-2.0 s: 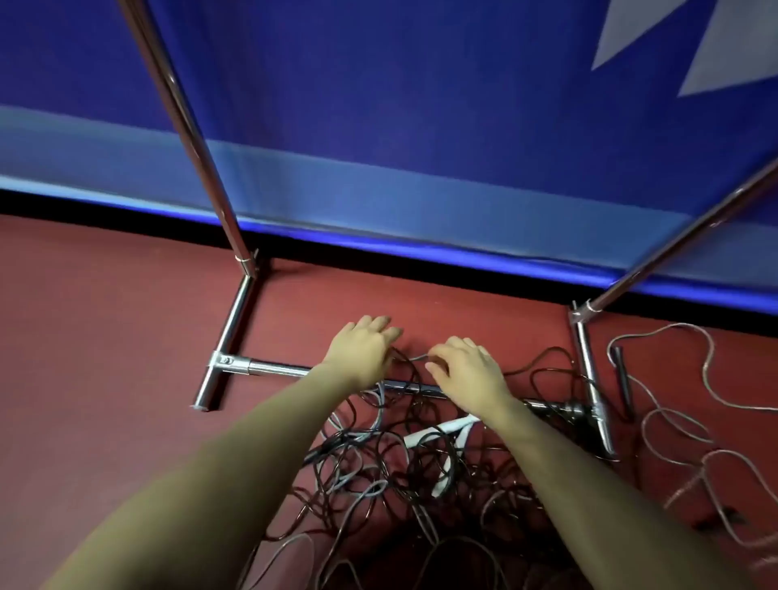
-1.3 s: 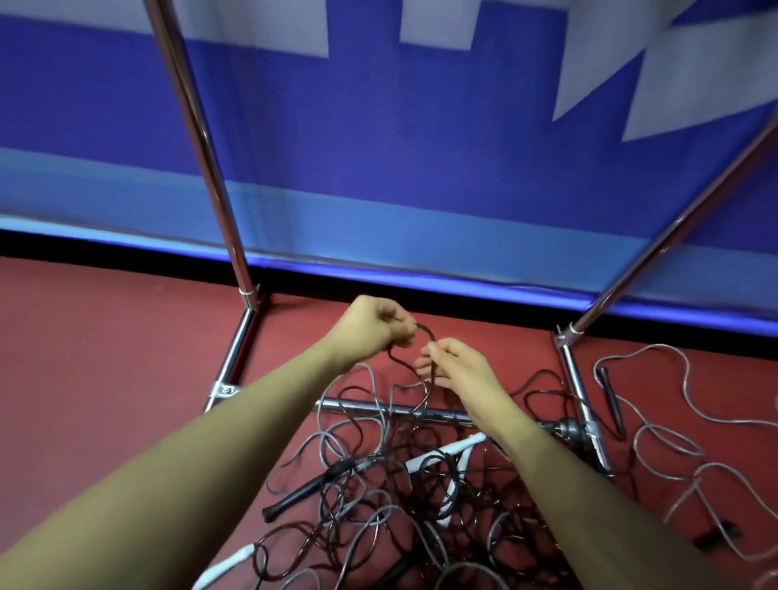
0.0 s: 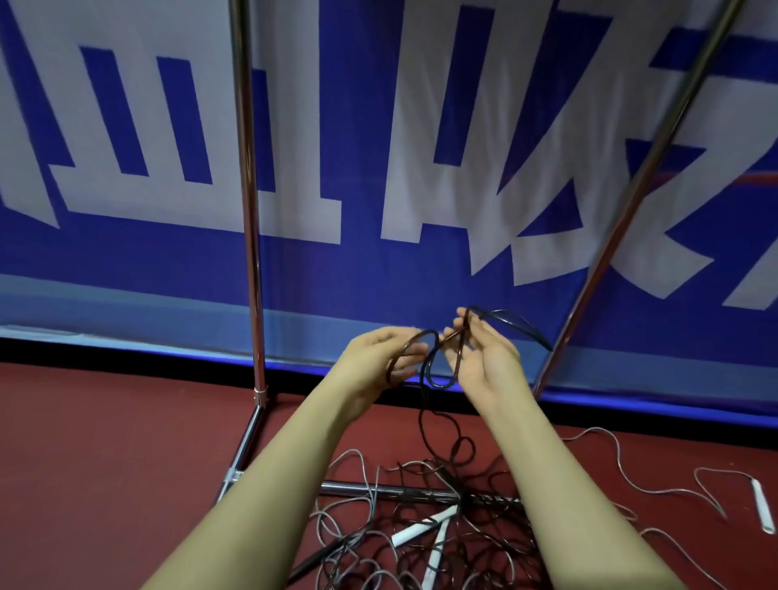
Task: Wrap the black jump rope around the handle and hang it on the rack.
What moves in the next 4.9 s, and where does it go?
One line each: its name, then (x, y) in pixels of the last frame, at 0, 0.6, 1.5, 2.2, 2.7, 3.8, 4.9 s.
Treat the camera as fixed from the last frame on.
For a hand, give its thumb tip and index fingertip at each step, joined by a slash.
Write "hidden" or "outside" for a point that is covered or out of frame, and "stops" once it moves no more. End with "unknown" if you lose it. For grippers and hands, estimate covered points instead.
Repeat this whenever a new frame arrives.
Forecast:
black jump rope: (438, 362) (447, 365) (440, 365) (446, 353) (440, 353) (453, 362) (461, 360)
left hand: (413, 327)/(423, 334) (403, 349)/(412, 352) (434, 317)/(443, 323) (429, 317)/(439, 319) (394, 279)/(407, 286) (422, 286)/(431, 274) (460, 315)/(481, 316)
right hand: (464, 317)/(457, 312) (478, 298)/(471, 288) (464, 330)/(447, 330) (443, 346)/(438, 342) (499, 328)/(492, 322) (439, 363)/(433, 377) (505, 314)/(470, 316)

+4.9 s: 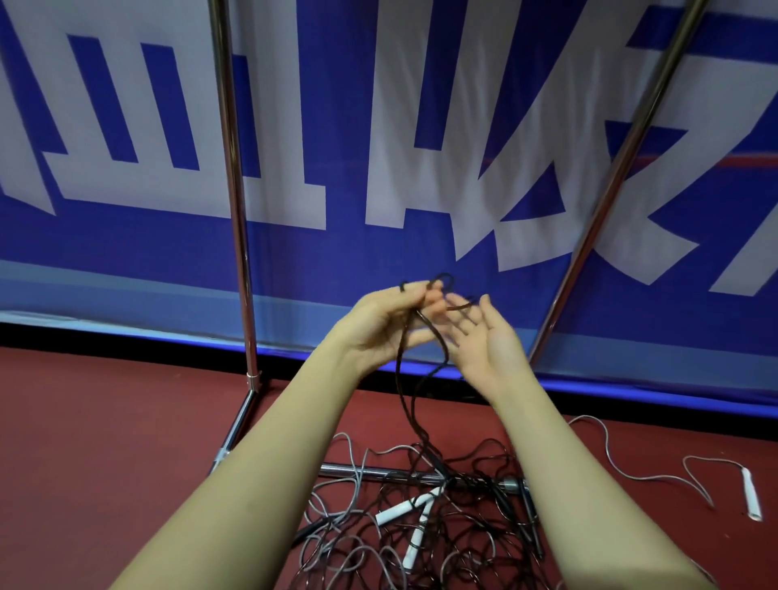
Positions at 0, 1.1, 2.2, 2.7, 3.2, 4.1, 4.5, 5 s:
black jump rope: (425, 335) (444, 349) (427, 349) (456, 345) (407, 348) (457, 356) (424, 401) (405, 379)
left hand: (427, 292)/(445, 292) (418, 325)/(450, 357) (365, 271)/(385, 277) (447, 331)/(471, 355) (406, 266)/(427, 260) (436, 334)/(460, 360) (451, 327)/(459, 330) (396, 293)/(403, 297)
right hand: (476, 294)/(442, 296) (496, 278)/(480, 277) (433, 302)/(416, 323) (506, 280)/(501, 281) (446, 312)/(411, 333) (490, 283)/(487, 275) (495, 303)/(487, 297) (406, 360)/(388, 361)

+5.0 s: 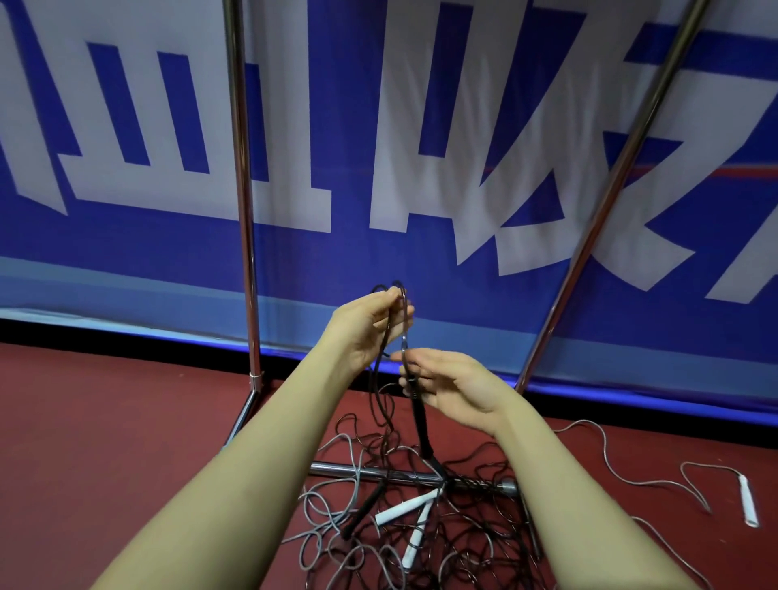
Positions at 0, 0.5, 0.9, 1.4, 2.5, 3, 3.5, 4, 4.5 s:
black jump rope: (407, 377) (423, 391) (417, 390) (426, 389) (423, 390) (427, 366) (408, 352) (417, 358) (418, 335)
left hand: (400, 294)/(406, 298) (381, 265)/(395, 267) (385, 262)/(399, 258) (387, 283)/(409, 293) (367, 265)/(377, 266) (428, 320)/(451, 375) (420, 360)/(423, 363) (423, 366)/(434, 371) (445, 340)/(413, 345)
right hand: (409, 358)/(391, 360) (424, 349)/(409, 356) (425, 339)/(414, 340) (426, 327)/(422, 325) (416, 334)/(395, 342) (481, 294)/(474, 297) (468, 312)/(457, 325) (466, 319)/(439, 329) (455, 307)/(446, 312)

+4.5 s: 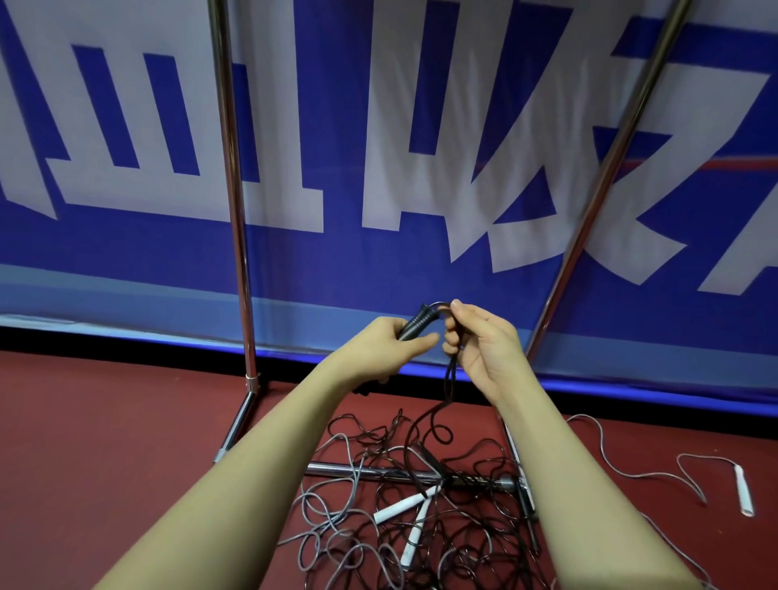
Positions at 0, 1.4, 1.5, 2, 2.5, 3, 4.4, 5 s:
black jump rope: (411, 333) (373, 319) (366, 316) (371, 308) (363, 304) (364, 310) (412, 340) (397, 335)
left hand: (438, 338)/(405, 343) (354, 261)/(350, 298) (347, 261)/(349, 295) (356, 252)/(368, 268) (336, 246)/(345, 276) (333, 247)/(344, 283) (407, 347)/(415, 311) (397, 346)/(415, 309)
right hand: (447, 305)/(438, 310) (403, 334)/(401, 321) (405, 331)/(401, 317) (414, 332)/(404, 330) (404, 324)/(395, 319) (415, 323)/(398, 330) (431, 322)/(417, 341) (436, 328)/(427, 318)

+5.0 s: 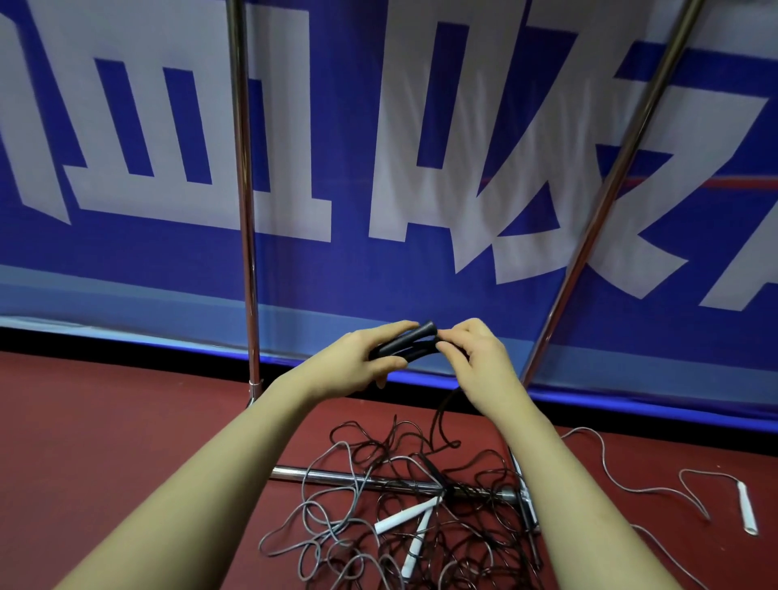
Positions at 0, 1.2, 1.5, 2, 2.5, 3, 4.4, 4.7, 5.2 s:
black jump rope: (404, 344) (433, 340) (436, 344) (420, 340) (451, 379) (462, 343) (460, 335) (445, 317) (414, 342)
left hand: (403, 356)/(421, 320) (435, 356)/(443, 320) (435, 354)/(448, 319) (414, 344)/(423, 316) (446, 391)/(457, 365) (459, 354)/(471, 321) (446, 351)/(458, 324) (434, 329)/(439, 307) (409, 353)/(414, 334)
right hand: (441, 338)/(432, 328) (465, 317)/(461, 314) (472, 321)/(465, 320) (469, 349)/(471, 357) (475, 332)/(474, 331) (488, 329)/(472, 320) (481, 323)/(470, 336) (459, 341)/(438, 351) (428, 378)/(422, 382)

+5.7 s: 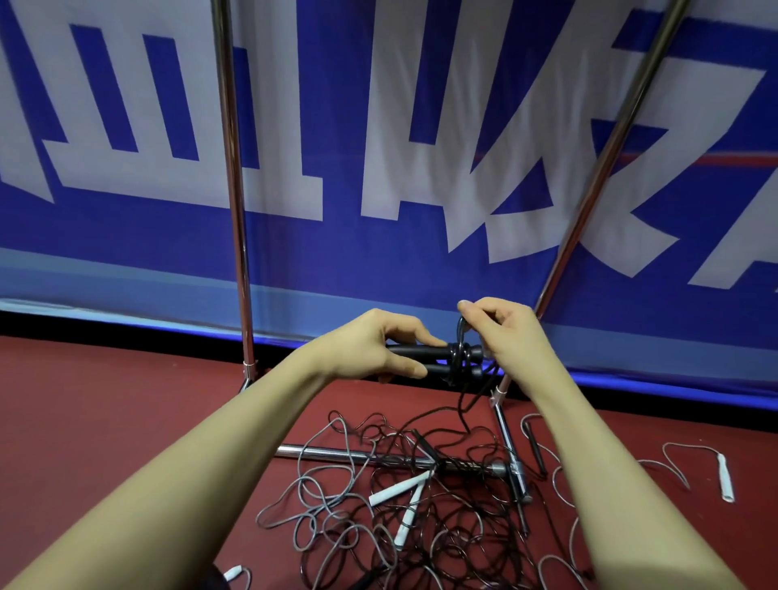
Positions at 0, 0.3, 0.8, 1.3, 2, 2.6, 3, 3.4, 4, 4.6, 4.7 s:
black jump rope: (445, 362) (463, 312) (416, 291) (420, 353) (437, 292) (404, 310) (427, 369) (460, 348) (426, 293) (428, 367) (428, 373)
left hand: (423, 370)/(439, 349) (446, 329)/(453, 303) (405, 305)/(410, 287) (406, 360)/(419, 343) (426, 313)/(420, 293) (392, 323)/(390, 310) (404, 375)/(416, 362) (443, 364)/(435, 343) (410, 316)/(398, 305) (405, 376)/(410, 359) (403, 382)/(407, 365)
right hand: (459, 299)/(461, 329) (480, 289)/(472, 306) (426, 332)/(411, 342) (439, 318)/(441, 345) (445, 310)/(437, 332) (410, 347)/(420, 352) (433, 323)/(439, 348) (457, 308)/(465, 327) (424, 335)/(406, 350) (436, 330)/(435, 350) (432, 331)/(435, 352)

